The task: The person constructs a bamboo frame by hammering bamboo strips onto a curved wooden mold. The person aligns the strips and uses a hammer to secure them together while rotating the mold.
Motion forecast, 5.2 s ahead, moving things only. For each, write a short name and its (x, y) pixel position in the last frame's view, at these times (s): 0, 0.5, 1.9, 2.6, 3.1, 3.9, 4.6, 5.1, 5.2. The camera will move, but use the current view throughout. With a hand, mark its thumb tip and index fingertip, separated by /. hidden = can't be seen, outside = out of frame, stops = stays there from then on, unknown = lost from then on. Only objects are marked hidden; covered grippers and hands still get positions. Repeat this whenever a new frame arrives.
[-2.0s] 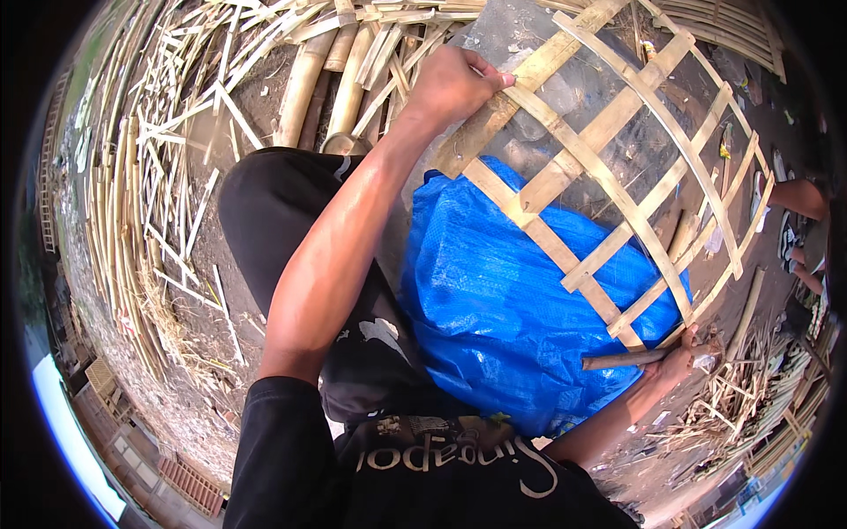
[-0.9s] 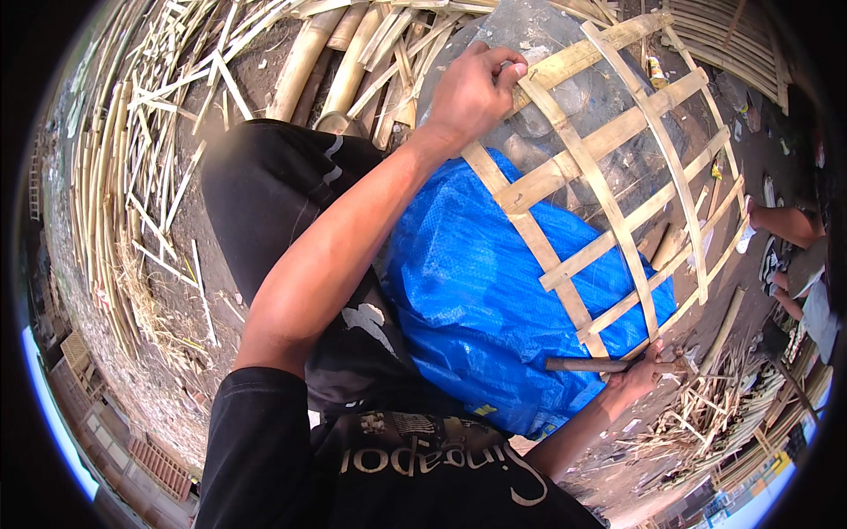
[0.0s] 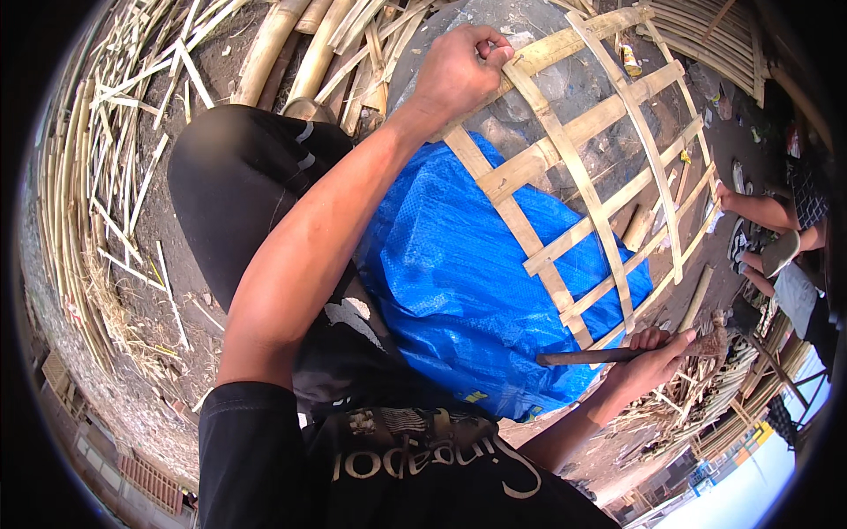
rusty claw hammer: (629, 354) (603, 169) (600, 163) (600, 163) (603, 168) (581, 112) (621, 101) (578, 79) (584, 70)
left hand: (512, 52)/(502, 44) (514, 49)/(502, 42) (514, 50)/(500, 43) (559, 233)/(573, 144) (557, 243)/(574, 147) (563, 230)/(574, 153) (571, 223)/(590, 153) (561, 225)/(580, 153) (564, 224)/(584, 152)
right hand: (691, 333)/(664, 337) (569, 169)/(594, 172) (573, 165)/(596, 180) (570, 161)/(589, 172) (574, 167)/(587, 165) (586, 119)/(600, 85) (600, 102)/(622, 65) (585, 76)/(592, 42) (585, 70)/(589, 40)

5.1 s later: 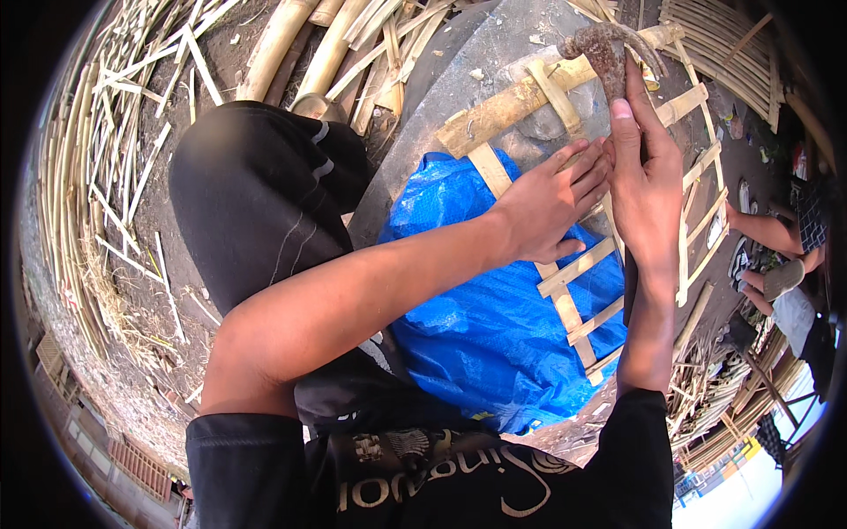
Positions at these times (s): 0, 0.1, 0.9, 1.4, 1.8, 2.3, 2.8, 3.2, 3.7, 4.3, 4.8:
rusty claw hammer: (618, 106) (625, 96) (609, 103) (660, 124) (620, 132) (683, 149) (683, 153) (601, 132) (596, 139) (626, 201) (668, 105)
right hand: (629, 105)/(635, 67) (628, 98)/(630, 64) (620, 109)/(627, 67) (642, 124)/(649, 85) (635, 131)/(656, 91) (684, 142)/(706, 103) (665, 148)/(678, 106) (630, 132)/(654, 95) (620, 146)/(638, 115) (639, 167)/(624, 159) (644, 79)/(662, 110)

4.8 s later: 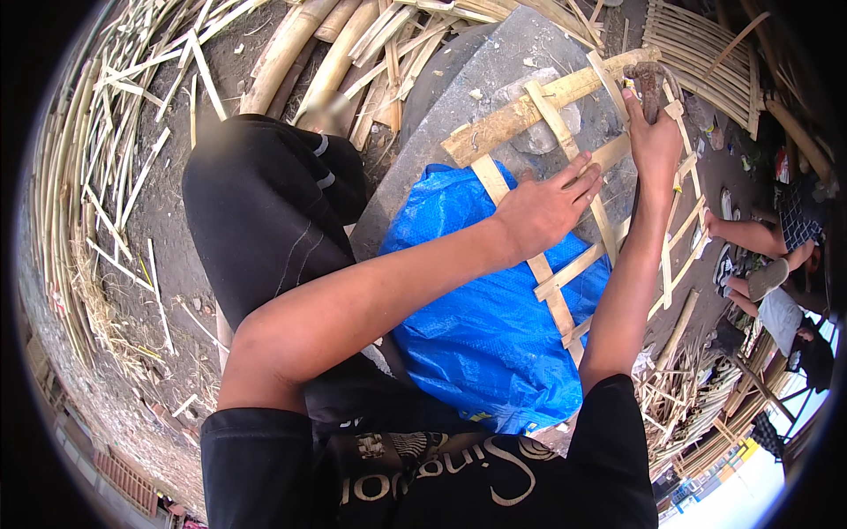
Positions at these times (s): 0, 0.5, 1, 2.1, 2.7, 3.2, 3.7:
rusty claw hammer: (646, 119) (630, 95) (633, 95) (571, 139) (594, 128) (586, 131) (546, 149)
left hand: (567, 213)/(595, 179) (557, 201)/(586, 165) (558, 198)/(590, 161) (556, 207)/(573, 150) (561, 197)/(573, 142) (566, 196)/(580, 142) unknown
right hand: (623, 96)/(641, 124) (598, 84)/(618, 104) (603, 82)/(621, 104) (575, 138)/(588, 109) (592, 116)/(609, 87) (593, 116)/(624, 85) (556, 124)/(575, 105)

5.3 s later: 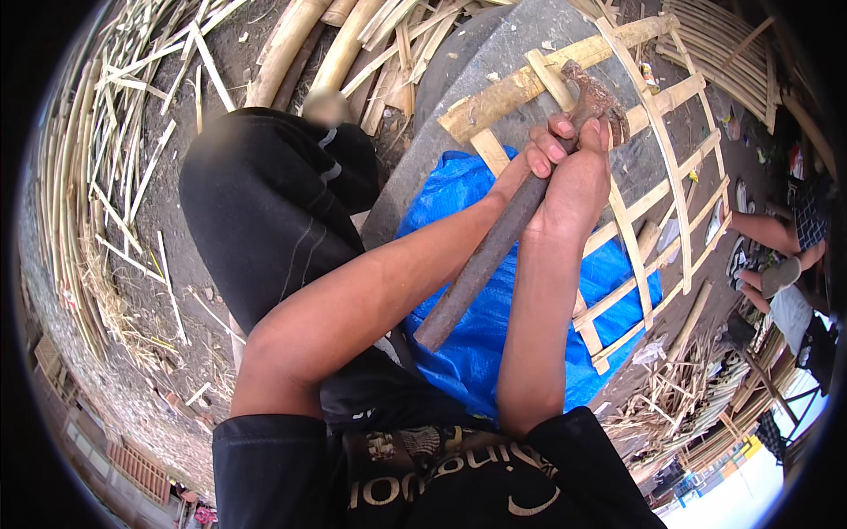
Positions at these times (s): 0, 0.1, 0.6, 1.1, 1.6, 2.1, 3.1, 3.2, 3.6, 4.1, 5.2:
rusty claw hammer: (545, 175) (533, 182) (580, 186) (656, 83) (627, 87) (651, 78) (612, 324) (616, 263) (586, 162) (600, 163) (636, 154)
left hand: (566, 174)/(596, 139) (565, 174)/(598, 139) (570, 180)/(603, 142) (572, 201)/(603, 138) (570, 205)/(600, 143) (568, 199)/(601, 142) (581, 204)/(611, 147) (572, 206)/(602, 149) (579, 194)/(619, 171) (583, 206)/(617, 166) (579, 204)/(612, 167)
right hand: (594, 126)/(586, 109) (601, 134)/(588, 111) (624, 128)/(628, 112) (644, 92)/(653, 88) (618, 91)/(622, 80) (645, 83)/(643, 99) (583, 376)/(600, 328) (584, 322)/(616, 272) (573, 196)/(600, 151) (561, 216)/(594, 175) (590, 205)/(625, 164)

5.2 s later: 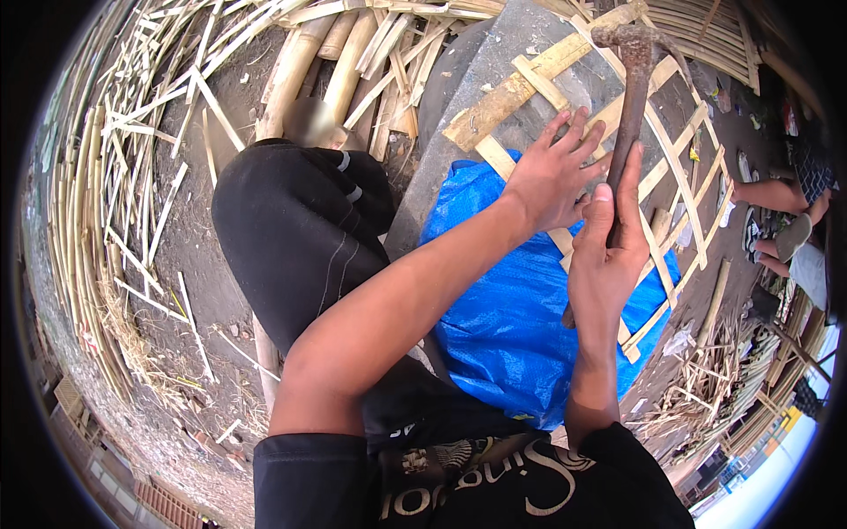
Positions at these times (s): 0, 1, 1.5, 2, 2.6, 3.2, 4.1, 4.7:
rusty claw hammer: (627, 132) (637, 142) (634, 112) (611, 115) (617, 127) (622, 121) (598, 114) (611, 107)
right hand: (594, 189)/(620, 144) (602, 202)/(635, 162) (652, 143)/(666, 168) (639, 120)/(669, 101) (641, 125)/(665, 100) (642, 163)/(636, 210) (616, 153)/(612, 178) (627, 156)/(616, 188)

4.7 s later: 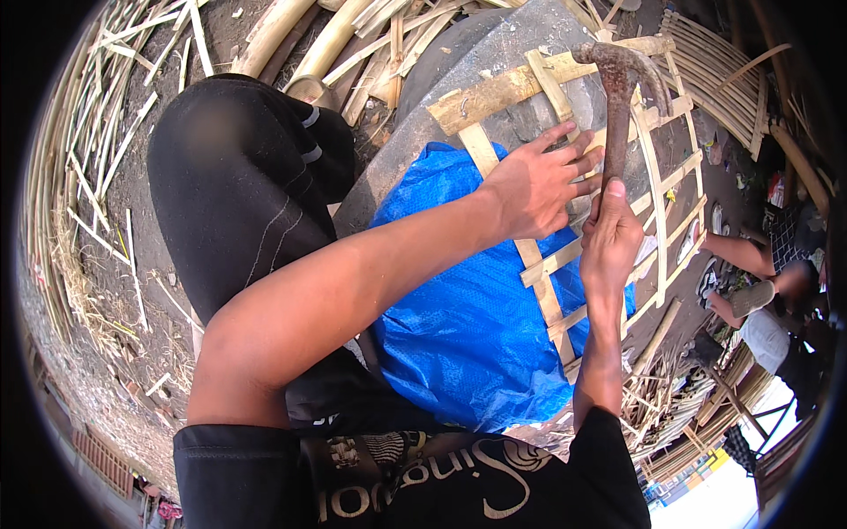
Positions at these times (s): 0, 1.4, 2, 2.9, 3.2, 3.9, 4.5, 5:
rusty claw hammer: (617, 132) (626, 98) (660, 117) (643, 81) (636, 71) (599, 229) (463, 156) (472, 147)
right hand: (620, 186)/(597, 213) (657, 119)/(686, 109) (681, 117)/(700, 78) (678, 82)/(705, 51) (681, 72)/(701, 35) (626, 221)/(603, 225) (510, 140)/(443, 134) (535, 157)/(461, 128)

